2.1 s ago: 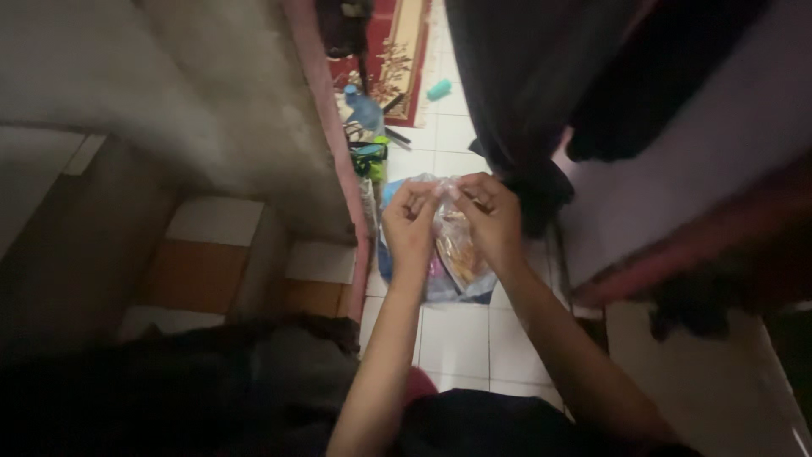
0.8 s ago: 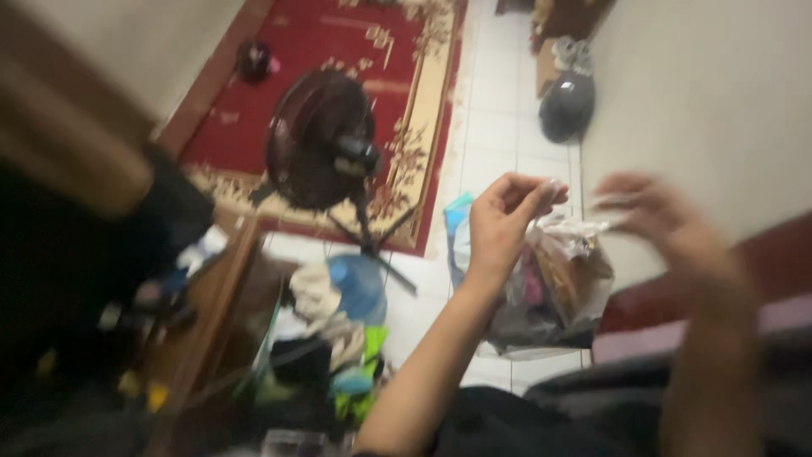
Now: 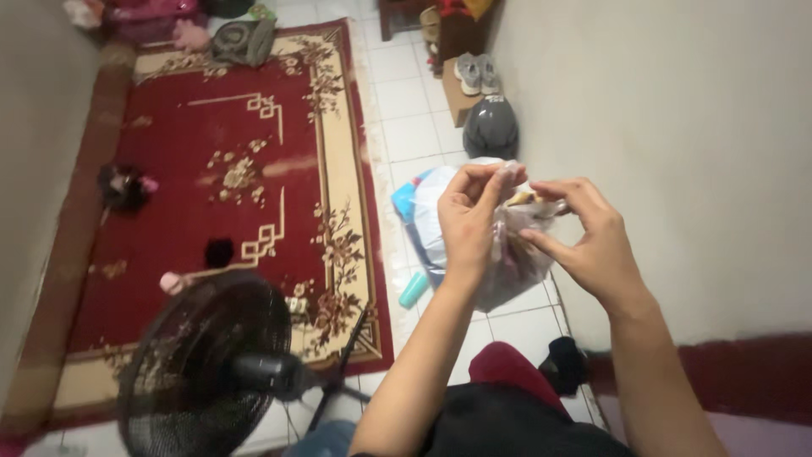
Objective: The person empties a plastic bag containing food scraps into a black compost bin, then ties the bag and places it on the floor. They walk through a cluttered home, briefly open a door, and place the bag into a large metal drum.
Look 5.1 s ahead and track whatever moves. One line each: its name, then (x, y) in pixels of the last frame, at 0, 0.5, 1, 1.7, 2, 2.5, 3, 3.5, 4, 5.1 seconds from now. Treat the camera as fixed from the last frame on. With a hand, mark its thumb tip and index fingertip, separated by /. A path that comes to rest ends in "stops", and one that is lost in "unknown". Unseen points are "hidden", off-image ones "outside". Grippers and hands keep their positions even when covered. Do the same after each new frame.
clear plastic bag of trash: (488, 239) (487, 99) outside outside outside outside outside outside outside outside
left hand: (502, 174)/(506, 170) (477, 19)/(478, 20) outside outside outside outside outside outside outside outside
right hand: (524, 238)/(532, 193) (503, 35)/(500, 30) outside outside outside outside outside outside outside outside

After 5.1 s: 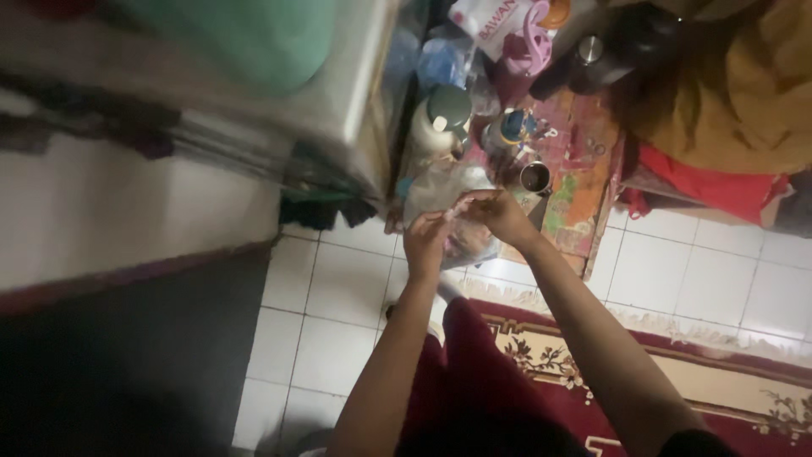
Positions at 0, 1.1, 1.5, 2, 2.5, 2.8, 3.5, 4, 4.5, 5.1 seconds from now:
black and pale blue door with metal knob: (127, 362) (127, 362) (127, 362) (127, 362) outside outside outside outside outside outside
left hand: (446, 215)/(445, 217) (436, 229)/(419, 224) (419, 227)/(415, 217) (63, 409)/(54, 376) outside outside (61, 443)/(26, 437) outside outside outside
right hand: (465, 209)/(460, 208) (463, 226)/(458, 206) (438, 238)/(428, 228) (148, 347)/(122, 339) outside outside (62, 436)/(36, 420) outside outside outside

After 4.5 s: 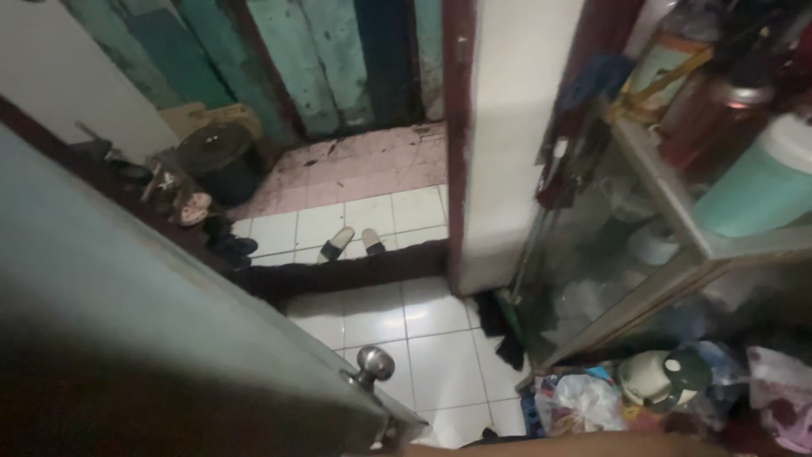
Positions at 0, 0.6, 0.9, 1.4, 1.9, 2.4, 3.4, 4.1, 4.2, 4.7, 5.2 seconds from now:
clear plastic bag of trash: (581, 404) (581, 404) (581, 404) (581, 404) (581, 411) (529, 406) (394, 218) (318, 184) (299, 182) (264, 151) (284, 124)
black and pale blue door with metal knob: (146, 330) (158, 363) (124, 290) stops
left hand: (336, 430)/(328, 412) outside outside (577, 411)/(577, 396) (592, 420)/(590, 418) (531, 379)/(528, 377) (374, 191)/(370, 192) (287, 152)/(280, 150) (272, 148)/(262, 146) (246, 131)/(233, 122) (261, 93)/(246, 89)
right hand: outside/(356, 448) outside outside/(470, 435) (586, 436)/(587, 424) (584, 434)/(583, 431) (546, 401)/(545, 399) (395, 184)/(396, 185) (309, 147)/(310, 155) (299, 144)/(297, 150) (271, 126)/(264, 122) (284, 100)/(279, 101)

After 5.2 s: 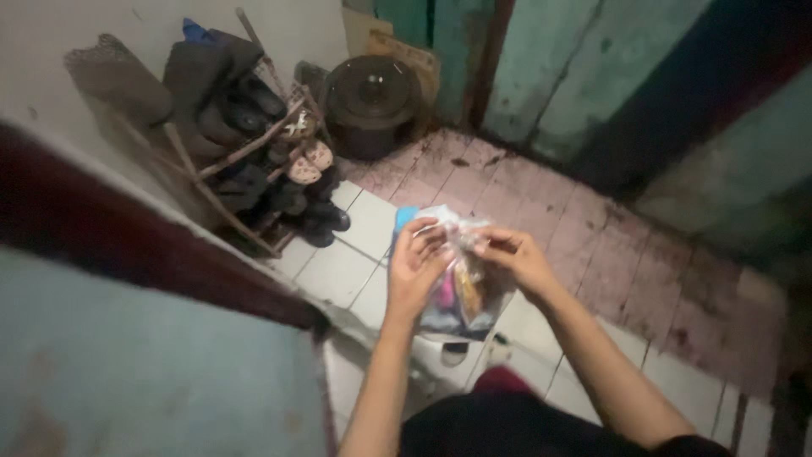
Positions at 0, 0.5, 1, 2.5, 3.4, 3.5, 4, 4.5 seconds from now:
clear plastic bag of trash: (452, 277) (515, 166) (506, 145) (378, 217) (394, 221) stops
round black bin lid: (372, 88) (372, 88) (372, 88) (372, 88) (372, 88) (372, 88) (382, 74) (392, 53)
left hand: (450, 257)/(433, 221) (519, 144)/(500, 122) (499, 114)/(482, 97) (402, 205)/(390, 207) (392, 152)/(390, 154) (386, 138)/(382, 144) (377, 118)/(376, 126) (409, 100)/(410, 107)
right hand: (479, 249)/(470, 236) (544, 131)/(532, 129) (519, 92)/(508, 95) (396, 198)/(390, 199) (421, 115)/(420, 118) (419, 102)/(419, 106) (424, 83)/(426, 83) (455, 56)/(457, 59)

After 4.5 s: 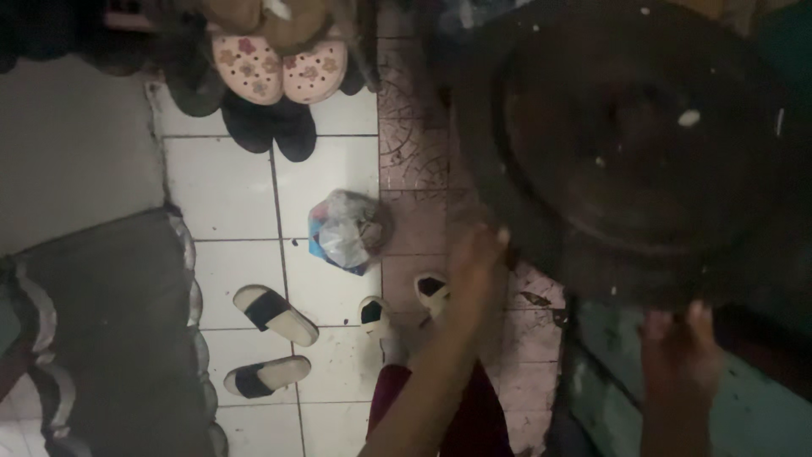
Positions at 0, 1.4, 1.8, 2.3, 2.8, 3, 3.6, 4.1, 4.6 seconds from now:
clear plastic bag of trash: (348, 231) (348, 231) (348, 231) (347, 220) (382, 234) (384, 251) (518, 146) (547, 48) (547, 48)
round black bin lid: (628, 146) (260, 309) (262, 307) stops
left hand: (506, 242)/(498, 241) (304, 389)/(304, 381) (305, 361)/(303, 358) (371, 241)/(363, 232) (360, 272)/(361, 266) (370, 298)/(367, 291) (495, 213)/(483, 185) (530, 101)/(526, 97) (476, 214)/(466, 214)
right hand: (690, 313)/(678, 325) (335, 312)/(341, 297) (377, 269)/(378, 270) (396, 221)/(395, 213) (392, 265)/(389, 258) (401, 281)/(399, 276) (558, 236)/(544, 210) (585, 127)/(580, 105) (498, 223)/(486, 214)

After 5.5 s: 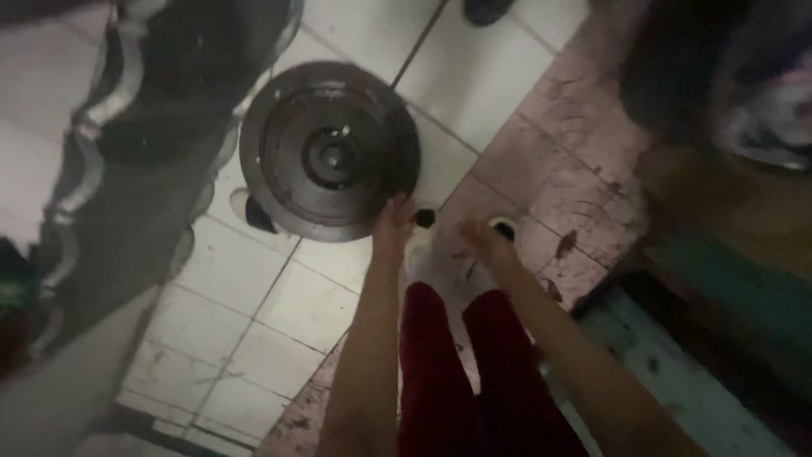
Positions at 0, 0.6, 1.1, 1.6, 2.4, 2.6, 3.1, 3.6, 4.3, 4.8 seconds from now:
round black bin lid: (330, 152) (335, 154) (356, 149) (578, 182) outside outside outside outside stops
left hand: (391, 199)/(403, 193) (252, 189)/(245, 190) (258, 191)/(267, 189) (429, 158)/(431, 155) (697, 2)/(653, 11) (695, 22)/(671, 35) (739, 9)/(724, 10) (639, 179)/(622, 180) outside/(378, 369) outside
right hand: (477, 223)/(464, 218) (445, 157)/(446, 156) (460, 163)/(462, 155) (673, 263)/(659, 255) outside/(789, 226) outside/(809, 224) outside (706, 275)/(705, 262) (631, 416)/(564, 320) outside

